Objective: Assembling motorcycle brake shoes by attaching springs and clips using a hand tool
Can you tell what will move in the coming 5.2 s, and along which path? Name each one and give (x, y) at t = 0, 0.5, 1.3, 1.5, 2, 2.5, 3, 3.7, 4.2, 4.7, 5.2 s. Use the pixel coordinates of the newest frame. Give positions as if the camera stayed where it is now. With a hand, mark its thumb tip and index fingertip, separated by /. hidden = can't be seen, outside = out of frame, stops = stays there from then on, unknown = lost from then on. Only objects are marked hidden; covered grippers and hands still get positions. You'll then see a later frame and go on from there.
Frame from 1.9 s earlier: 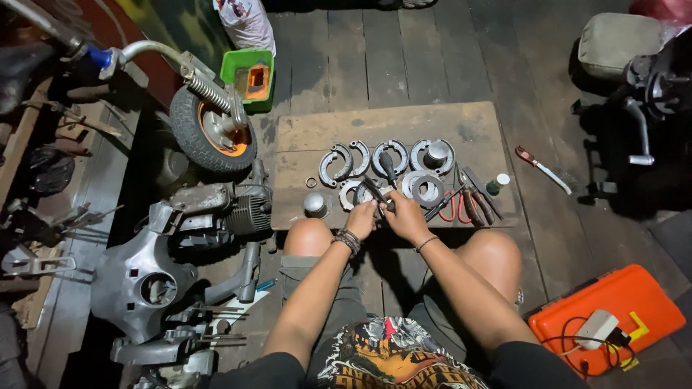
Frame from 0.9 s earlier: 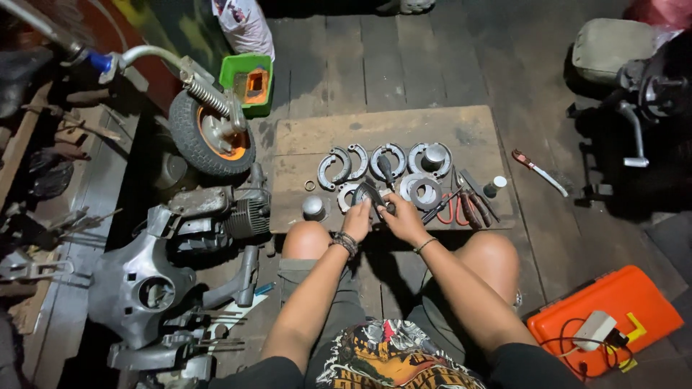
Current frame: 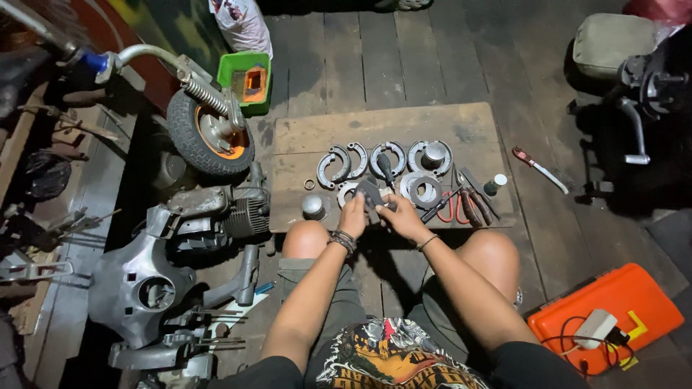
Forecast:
left hand: (357, 193)/(368, 206) (362, 193)/(371, 212) (352, 192)/(361, 206) (363, 196)/(370, 211) (357, 192)/(363, 203) (368, 201)/(368, 208) (361, 197)/(363, 201) (371, 204)/(375, 210) (370, 205)/(372, 210) (370, 206)/(369, 202) (366, 201)/(364, 197)

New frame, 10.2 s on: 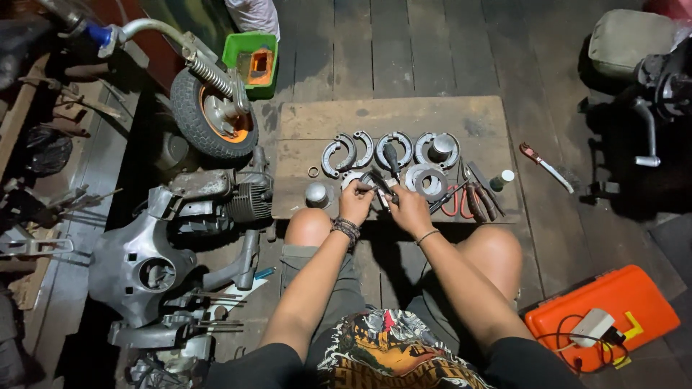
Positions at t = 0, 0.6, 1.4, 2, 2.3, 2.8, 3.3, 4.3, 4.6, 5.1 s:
black-handled brush: (383, 184) (383, 185) (380, 187) (379, 188) (380, 187) (413, 155) (406, 161) (435, 157) (419, 152) (404, 150)
small dark metal part: (364, 188) (362, 186) (371, 194) (371, 197) (373, 197) (377, 158) (388, 164) (404, 161) (387, 139) (371, 143)
left hand: (372, 191)/(370, 187) (365, 189)/(364, 186) (369, 193)/(371, 189) (367, 193)/(372, 190) (370, 194)/(375, 192) (369, 160)/(376, 151) (388, 164)/(393, 156) (416, 162)/(413, 156) (397, 146)/(394, 139) (370, 138)/(372, 138)
right hand: (388, 198)/(390, 194) (387, 199)/(390, 195) (387, 203)/(389, 198) (387, 203)/(388, 196) (389, 203)/(388, 195) (410, 166)/(413, 160) (407, 171)/(407, 162) (435, 173)/(437, 164) (421, 164)/(423, 156) (409, 161)/(412, 152)

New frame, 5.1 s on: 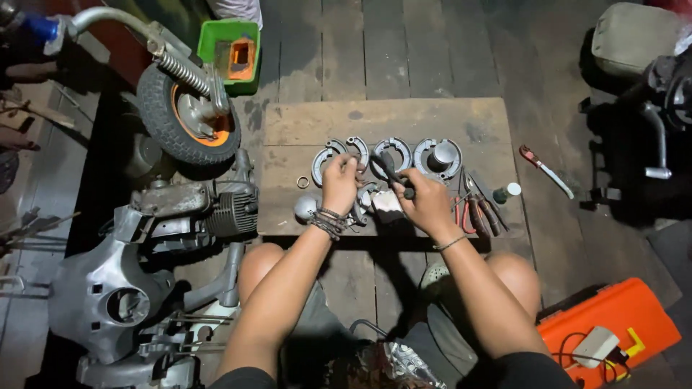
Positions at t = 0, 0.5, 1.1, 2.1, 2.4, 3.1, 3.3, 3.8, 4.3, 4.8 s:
black-handled brush: (391, 175) (391, 176) (397, 190) (397, 180) (396, 174) (407, 177) (406, 183) stops
small dark metal part: (356, 165) (364, 165) (384, 186) (375, 167) (368, 164) (376, 169) (386, 179) stops
left hand: (354, 160)/(357, 159) (357, 163)/(365, 162) (384, 191)/(388, 187) (369, 172)/(379, 165) (359, 169)/(370, 163) (364, 170)/(375, 166) (380, 187)/(394, 178) (383, 182)/(393, 177) (380, 185)/(391, 179) (376, 179)/(389, 175)
right hand: (397, 186)/(400, 176) (396, 185)/(396, 176) (400, 201)/(401, 192) (400, 186)/(398, 176) (402, 183)/(399, 175) (415, 185)/(410, 177) (412, 187)/(405, 180) stops

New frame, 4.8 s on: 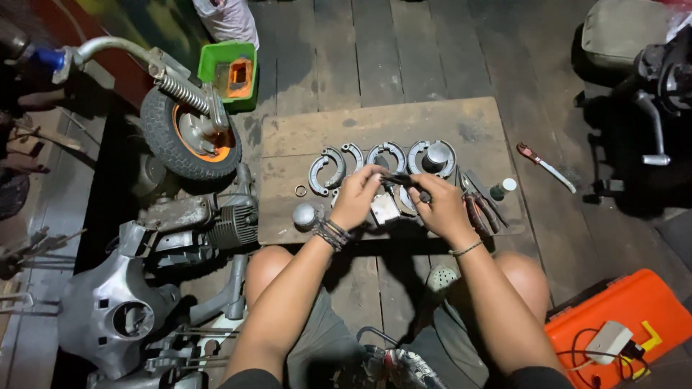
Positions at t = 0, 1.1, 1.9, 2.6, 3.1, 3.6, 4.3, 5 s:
left hand: (374, 178)/(387, 174) (368, 174)/(379, 170) (375, 176)/(385, 174) (370, 171)/(382, 172) (383, 184)/(389, 182) (386, 183)/(394, 179) (389, 188)/(392, 182) (396, 189)/(398, 183)

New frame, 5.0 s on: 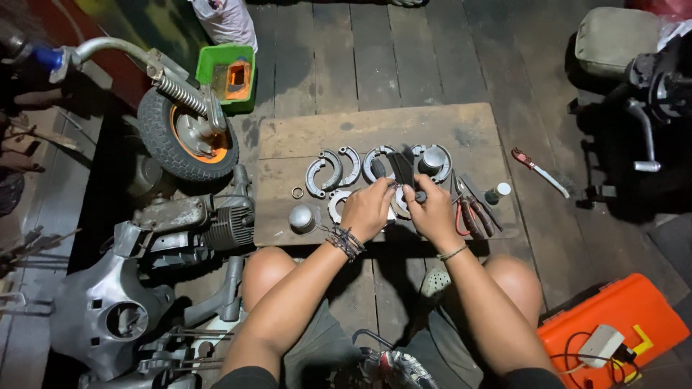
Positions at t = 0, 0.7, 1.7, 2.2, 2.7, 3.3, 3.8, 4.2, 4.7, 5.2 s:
small dark metal part: (391, 183) (389, 194) (369, 171) (369, 174) (374, 174) (394, 186) (394, 185) (383, 177) (362, 163) (366, 162)
left hand: (391, 191)/(393, 185) (386, 189)/(388, 187) (371, 172)/(371, 162) (372, 176)/(374, 166) (383, 179)/(378, 174) (396, 193)/(394, 189) (397, 191)/(394, 188) (389, 181)/(386, 179) (369, 163)/(364, 162) (373, 164)/(368, 163)

